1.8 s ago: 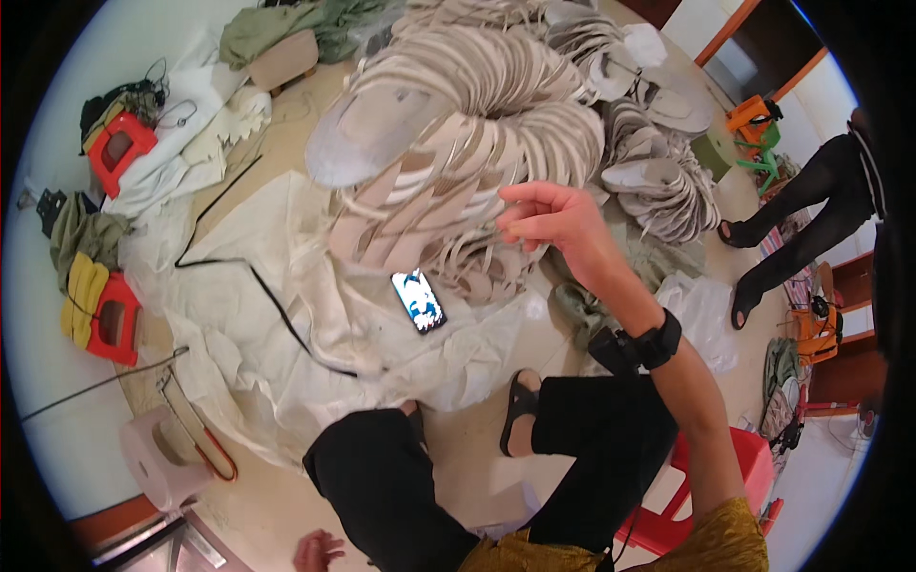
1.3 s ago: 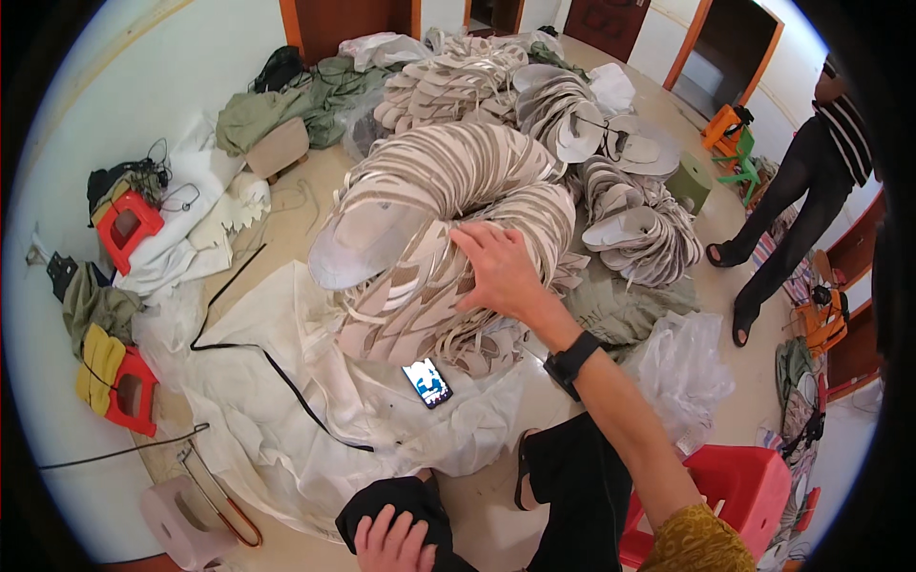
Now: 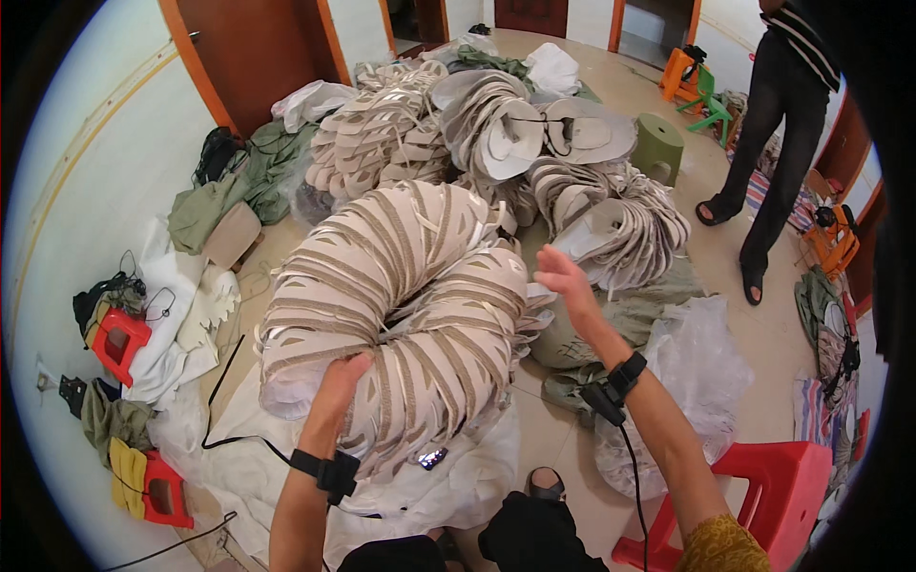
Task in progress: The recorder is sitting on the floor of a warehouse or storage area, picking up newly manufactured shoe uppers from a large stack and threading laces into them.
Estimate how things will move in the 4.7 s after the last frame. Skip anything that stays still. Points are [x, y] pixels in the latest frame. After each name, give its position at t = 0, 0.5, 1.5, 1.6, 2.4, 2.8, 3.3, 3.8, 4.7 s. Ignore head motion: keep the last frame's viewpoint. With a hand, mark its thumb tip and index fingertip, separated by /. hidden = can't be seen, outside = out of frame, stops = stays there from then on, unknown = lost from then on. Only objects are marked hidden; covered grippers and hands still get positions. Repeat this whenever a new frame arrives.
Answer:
stack of nested beige shoe uppers: [358, 257] [356, 279] [370, 558] outside [370, 562] [369, 548] [383, 542] outside [399, 567]
stack of nested beige shoe uppers: [437, 357] [445, 380] outside outside outside outside outside outside outside
left hand: [371, 355]/[373, 347] [366, 397]/[375, 392] [445, 566]/[449, 544] outside/[460, 555] outside/[401, 568] outside/[406, 560] [419, 566]/[412, 546] outside outside
right hand: [539, 277]/[545, 246] [514, 300]/[511, 285] outside outside outside outside/[453, 558] outside/[496, 565] outside unknown

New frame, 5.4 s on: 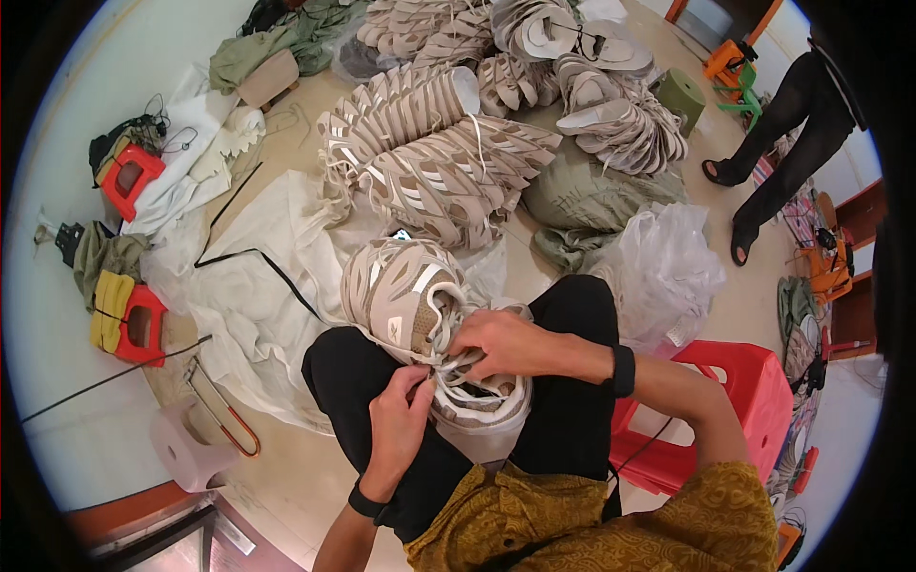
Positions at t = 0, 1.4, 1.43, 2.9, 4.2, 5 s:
stack of nested beige shoe uppers: [396, 289] [420, 296] [421, 295] [401, 287] [410, 270] [417, 267]
stack of nested beige shoe uppers: [482, 386] [504, 372] [505, 372] [483, 397] [480, 380] [495, 400]
left hand: [429, 381]/[422, 365] [462, 397]/[450, 390] [460, 396]/[450, 391] [453, 368]/[467, 332] [444, 341]/[425, 273] [427, 296]/[395, 238]
right hand: [469, 379]/[454, 351] [491, 418]/[503, 417] [491, 418]/[503, 418] [496, 409]/[494, 402] [490, 375]/[483, 345] [529, 416]/[511, 400]

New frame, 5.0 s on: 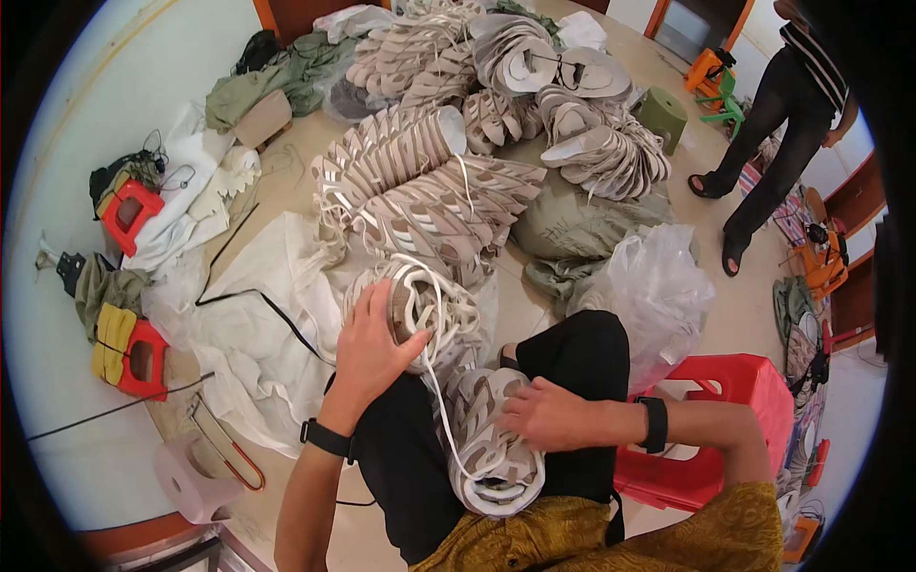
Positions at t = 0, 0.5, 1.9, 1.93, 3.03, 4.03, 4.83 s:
stack of nested beige shoe uppers: [408, 307] [408, 300] [394, 286] [393, 286] [376, 272] [377, 287] [339, 307]
stack of nested beige shoe uppers: [490, 429] [491, 426] [493, 323] [492, 324] [476, 307] [453, 307] [453, 307]
single beige laced shoe upper: [494, 440] [497, 433] [500, 275] [499, 275] [479, 252] [454, 234] [454, 234]
left hand: [419, 335]/[386, 281] [424, 341]/[401, 281] [383, 312]/[354, 262] [382, 313]/[353, 262] [432, 300]/[412, 241] [315, 313]/[319, 308] [297, 323]/[309, 319]
right hand: [523, 442]/[505, 428] [489, 501]/[464, 484] [514, 291]/[479, 245] [514, 287]/[479, 242] [455, 254]/[445, 214] [450, 292]/[419, 243] [364, 289]/[337, 265]

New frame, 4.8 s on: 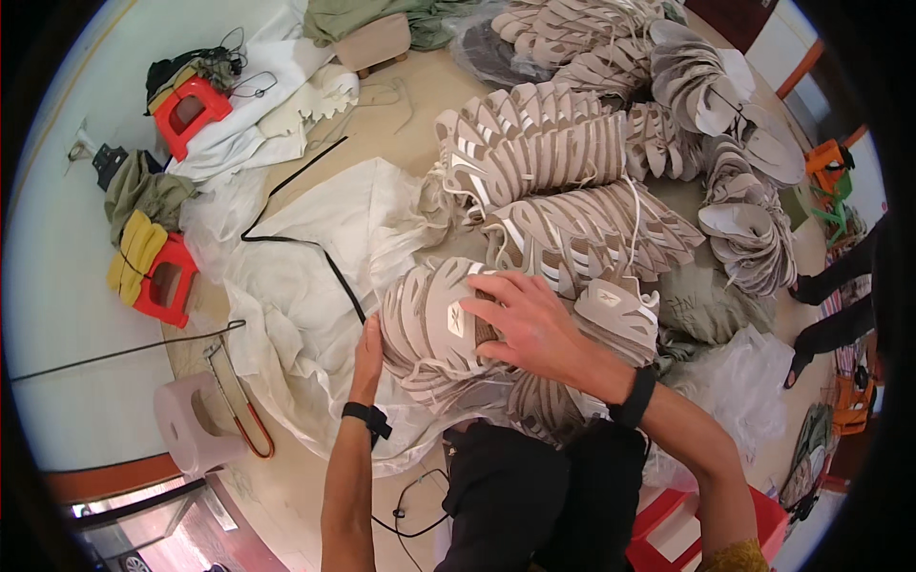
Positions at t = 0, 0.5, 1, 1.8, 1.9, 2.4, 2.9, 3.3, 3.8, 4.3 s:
stack of nested beige shoe uppers: [437, 332] [456, 336] [456, 323] [464, 313] [465, 314] [456, 312] [453, 313] [452, 310] [444, 303] [448, 298]
stack of nested beige shoe uppers: [580, 372] [580, 372] [590, 361] [574, 363] [576, 365] [572, 369] [572, 365] [559, 369] [560, 370] [541, 379]
single beige laced shoe upper: [615, 310] [615, 310] [613, 308] [594, 315] [599, 319] [591, 320] [592, 317] [578, 324] [576, 321] [563, 340]
left hand: [367, 319]/[382, 311] [456, 313]/[446, 266] [431, 249]/[417, 224] [469, 236]/[452, 208] [462, 240]/[442, 211] [448, 263]/[425, 213] [440, 265]/[420, 220] [436, 263]/[413, 221] [415, 256]/[398, 216] [427, 266]/[409, 224]
right hand: [493, 346]/[468, 306] [495, 340]/[466, 303] [611, 315]/[628, 265] [564, 323]/[581, 278] [567, 325]/[584, 283] [554, 329]/[569, 287] [589, 351]/[596, 311] [561, 358]/[564, 322] [590, 353]/[597, 303] [542, 367]/[540, 344]

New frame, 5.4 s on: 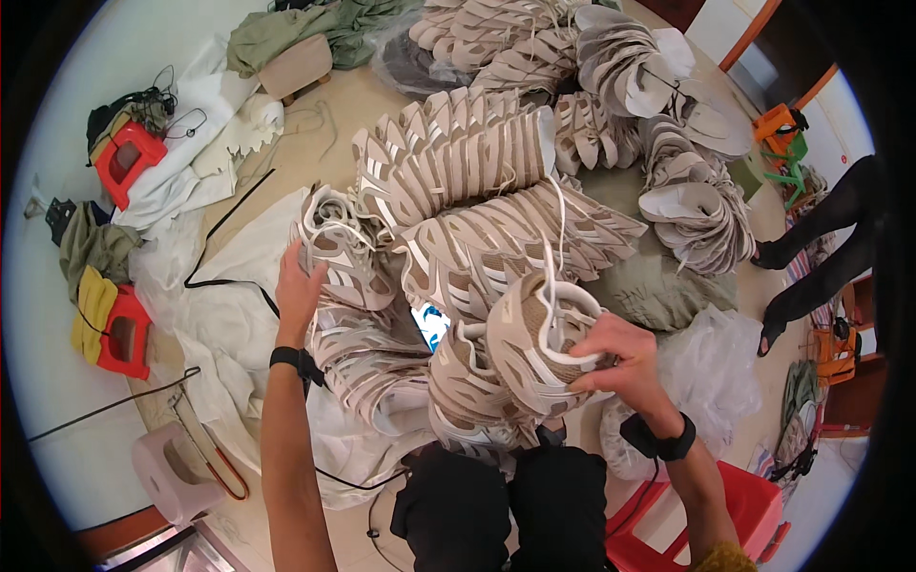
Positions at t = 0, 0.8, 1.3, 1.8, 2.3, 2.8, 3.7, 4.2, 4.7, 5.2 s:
single beige laced shoe upper: [544, 340] [540, 342] [547, 348] [595, 385] [620, 570] [534, 537] [538, 568] [559, 571] [553, 571] outside
left hand: [323, 268]/[300, 242] [324, 258]/[292, 240] [337, 277]/[313, 258] [342, 402]/[327, 368] outside/[406, 532] outside/[436, 545] outside outside outside [432, 550]/[425, 541]
right hand: [571, 385]/[574, 351] [565, 374]/[566, 346] [579, 377]/[581, 345] [622, 422]/[629, 389] outside outside outside outside [601, 539]/[609, 488] [535, 540]/[527, 467]

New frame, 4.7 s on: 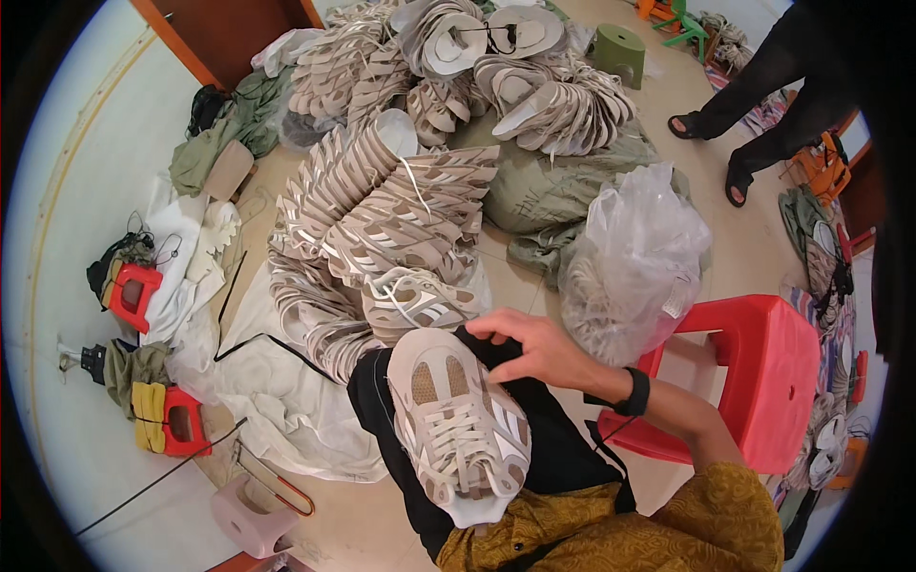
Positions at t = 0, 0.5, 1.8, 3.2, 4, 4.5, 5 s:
single beige laced shoe upper: [458, 422] [446, 442] [488, 397] [471, 406] [474, 409] [473, 420] [477, 432]
left hand: [419, 552]/[417, 549] [438, 478]/[435, 475] [417, 356]/[416, 338] [463, 452]/[440, 425] [466, 443]/[444, 407] [446, 440]/[437, 427] [472, 521]/[449, 496]
right hand: [492, 383]/[470, 331] [432, 394]/[409, 338] [493, 346]/[478, 297] [495, 448]/[474, 440] [492, 425]/[470, 414] [501, 478]/[483, 468] [508, 519]/[469, 499]

